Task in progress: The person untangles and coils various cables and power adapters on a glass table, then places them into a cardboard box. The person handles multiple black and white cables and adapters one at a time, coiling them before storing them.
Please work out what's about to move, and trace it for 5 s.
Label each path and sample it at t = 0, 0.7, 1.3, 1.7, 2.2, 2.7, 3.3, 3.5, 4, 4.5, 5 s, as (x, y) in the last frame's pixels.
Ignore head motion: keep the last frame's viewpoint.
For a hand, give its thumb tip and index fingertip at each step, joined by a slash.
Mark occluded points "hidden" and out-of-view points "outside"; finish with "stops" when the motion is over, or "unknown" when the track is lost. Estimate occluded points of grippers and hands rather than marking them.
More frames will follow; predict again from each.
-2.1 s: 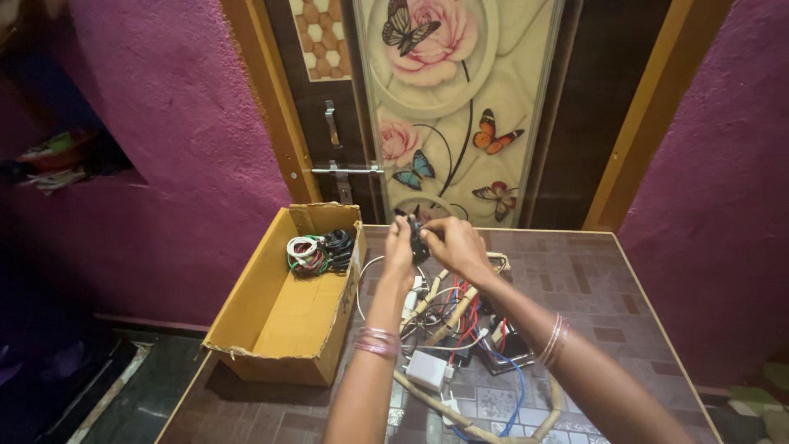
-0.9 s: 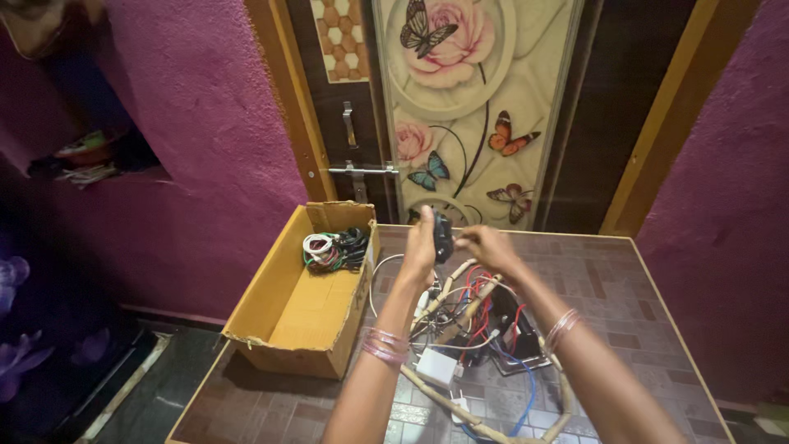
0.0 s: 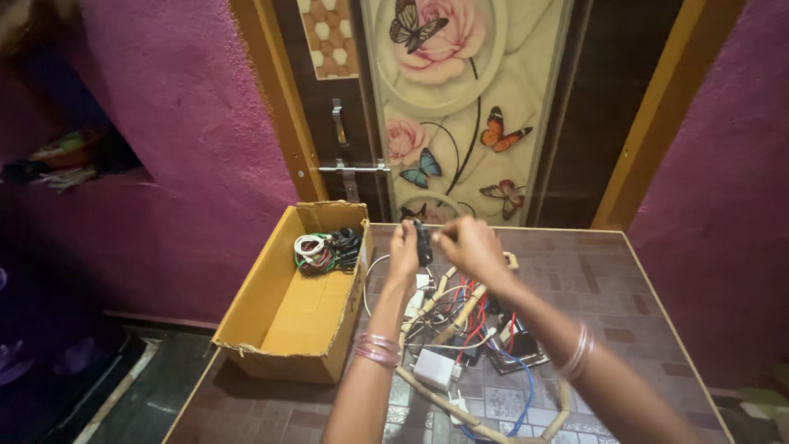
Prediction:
black power adapter with cable: (422, 244) (423, 239) (432, 256) (422, 258) (416, 251) (419, 243) (411, 238) (408, 237) (400, 233) (404, 233) (410, 233)
left hand: (407, 222)/(420, 227) (400, 217)/(423, 227) (415, 230)/(429, 236) (394, 240)/(422, 256) (399, 228)/(414, 241) (403, 220)/(419, 231) (390, 217)/(415, 227) (385, 214)/(412, 220) (375, 214)/(401, 215) (380, 212)/(408, 214) (384, 212)/(412, 215)
right hand: (435, 237)/(441, 236) (447, 268)/(448, 270) (448, 253)/(450, 256) (433, 258)/(440, 260) (432, 253)/(431, 251) (430, 265)/(422, 253) (426, 263)/(421, 256) (431, 245)/(428, 236) (430, 243)/(429, 234) (437, 245)/(432, 235) (431, 240)/(430, 234)

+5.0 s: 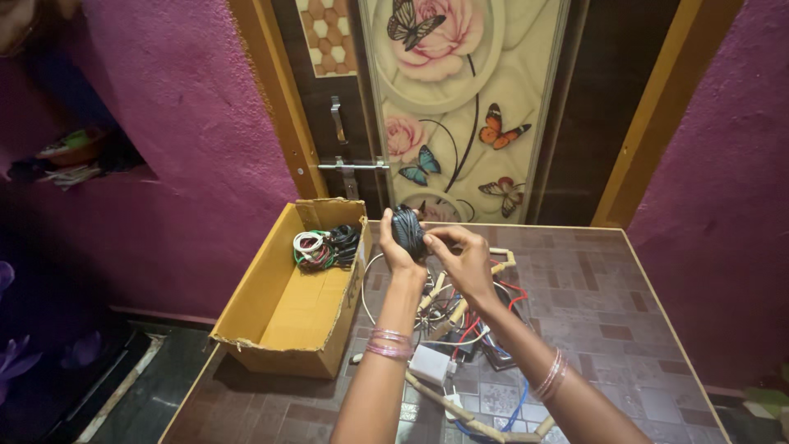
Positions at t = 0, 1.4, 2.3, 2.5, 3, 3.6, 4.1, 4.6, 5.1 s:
black power adapter with cable: (408, 232) (424, 242) (423, 241) (424, 242) (425, 234) (415, 236) (412, 230) (421, 226) (424, 229)
left hand: (383, 211)/(410, 213) (400, 222)/(420, 229) (412, 222)/(415, 228) (413, 221)/(419, 233) (410, 211)/(420, 225) (393, 215)/(415, 227) (386, 214)/(409, 220) (398, 207)/(417, 215) (402, 209)/(425, 219)
right hand: (429, 239)/(428, 232) (435, 229)/(440, 227) (435, 243)/(438, 242) (437, 240)/(440, 243) (436, 232)/(438, 238) (435, 233)/(427, 228) (440, 265)/(428, 256) (441, 233)/(444, 218) (441, 232)/(441, 228)

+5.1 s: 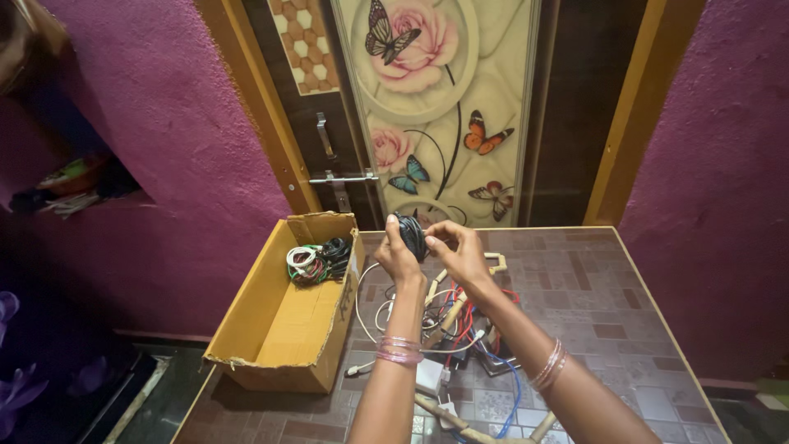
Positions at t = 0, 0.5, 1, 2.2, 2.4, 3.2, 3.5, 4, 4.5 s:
black power adapter with cable: (411, 237) (416, 238) (417, 238) (404, 239) (385, 253) (420, 252) (424, 250) (395, 254) (327, 258)
left hand: (388, 219)/(411, 227) (400, 218)/(408, 227) (399, 217)/(413, 227) (385, 226)/(403, 237) (371, 233)/(387, 238) (402, 228)/(424, 241) (411, 237)/(427, 239) (414, 264)/(407, 254) (335, 267)/(316, 256)
right hand: (427, 240)/(427, 236) (430, 239)/(429, 236) (426, 238)/(421, 239) (419, 243)/(412, 242) (408, 276)/(400, 276) (429, 236)/(432, 236) (442, 238)/(437, 236) (411, 248)/(415, 247) (348, 261)/(345, 259)

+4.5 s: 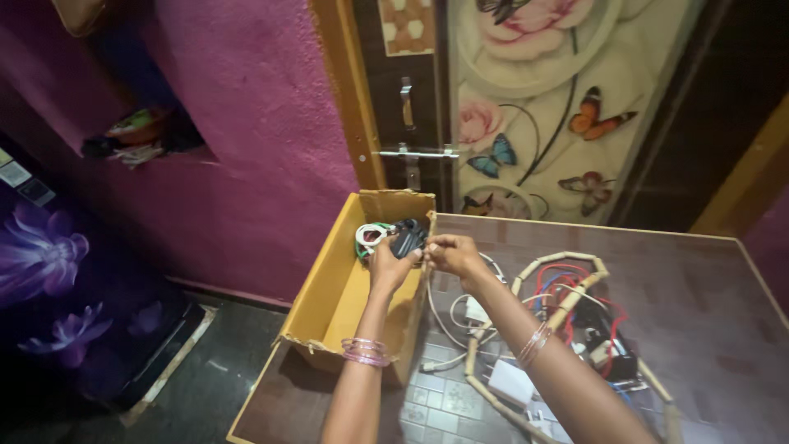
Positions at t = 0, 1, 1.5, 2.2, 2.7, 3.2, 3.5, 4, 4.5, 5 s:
black power adapter with cable: (408, 241) (410, 263) (419, 264) (421, 265) (424, 267) (424, 266) (425, 268) stops
left hand: (418, 252)/(397, 237) (418, 273)/(402, 266) (425, 264)/(413, 268) (422, 271)/(416, 265) (425, 273)/(416, 266) (428, 272)/(419, 268) (429, 274)/(419, 270) (436, 278)/(429, 273) (436, 275)/(428, 268) (435, 287)/(418, 273)
right hand: (431, 247)/(427, 243) (442, 269)/(439, 269) (447, 267)/(443, 267) (444, 269)/(440, 269) (441, 268)/(437, 269) (461, 266)/(457, 267) (468, 265)/(463, 265) (461, 260)/(455, 261) (468, 259)/(463, 259) (493, 253)/(489, 254)

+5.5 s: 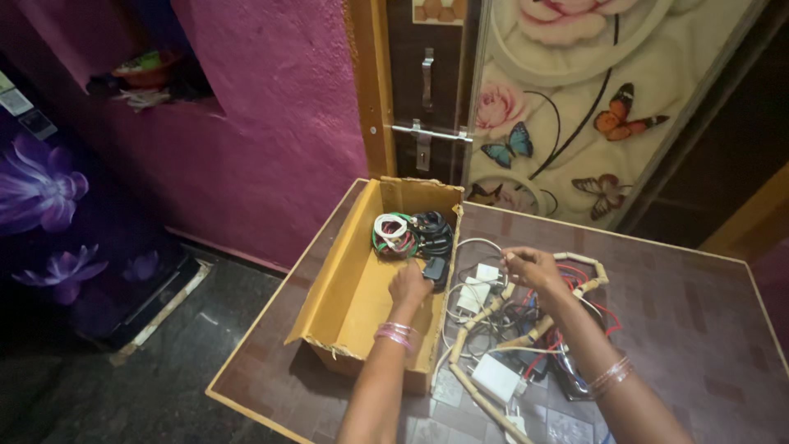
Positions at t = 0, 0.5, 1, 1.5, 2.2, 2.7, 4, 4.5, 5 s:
off-white cable: hidden hidden (488, 329) (486, 323) (540, 240) (521, 221) (494, 230) (517, 232) (515, 246)
left hand: (428, 280)/(415, 267) (471, 266)/(467, 260) (487, 323)/(480, 315) (482, 317)/(479, 311) (506, 227)/(525, 240) (461, 184)/(475, 189) (438, 184)/(448, 176) (503, 228)/(510, 223) (507, 244)/(517, 257)
right hand: (510, 257)/(504, 255) (533, 254)/(526, 253) (539, 276)/(534, 269) (531, 300)/(529, 291) (552, 271)/(543, 276) (558, 275)/(558, 264) (515, 259)/(510, 252) (523, 254)/(524, 244) (527, 238)/(523, 243)

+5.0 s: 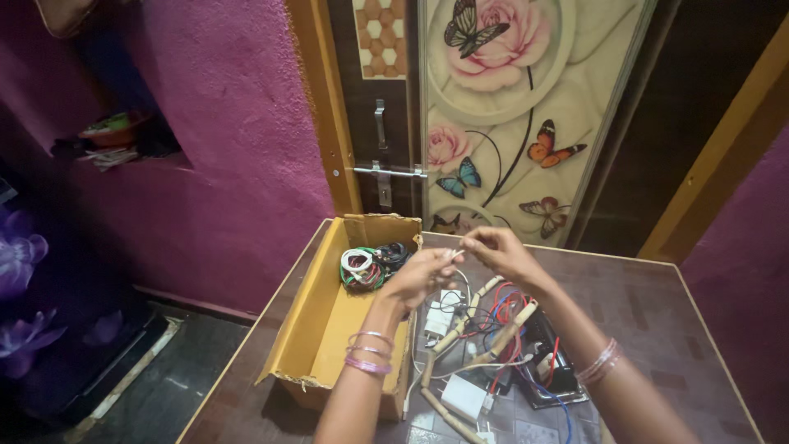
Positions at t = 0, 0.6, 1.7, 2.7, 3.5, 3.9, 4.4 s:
off-white cable: (459, 253) (460, 249) (433, 249) (446, 233) (436, 240) (431, 255) (453, 252)
left hand: (451, 252)/(462, 263) (414, 253)/(417, 255) (422, 241)/(425, 255) (409, 224)/(423, 238) (386, 193)/(398, 195) (423, 206)/(434, 215) (457, 262)/(456, 264)
right hand: (466, 245)/(465, 250) (489, 278)/(502, 276) (437, 252)/(428, 269) (486, 242)/(492, 222) (457, 263)/(450, 270) (440, 268)/(441, 266) (465, 253)/(469, 251)

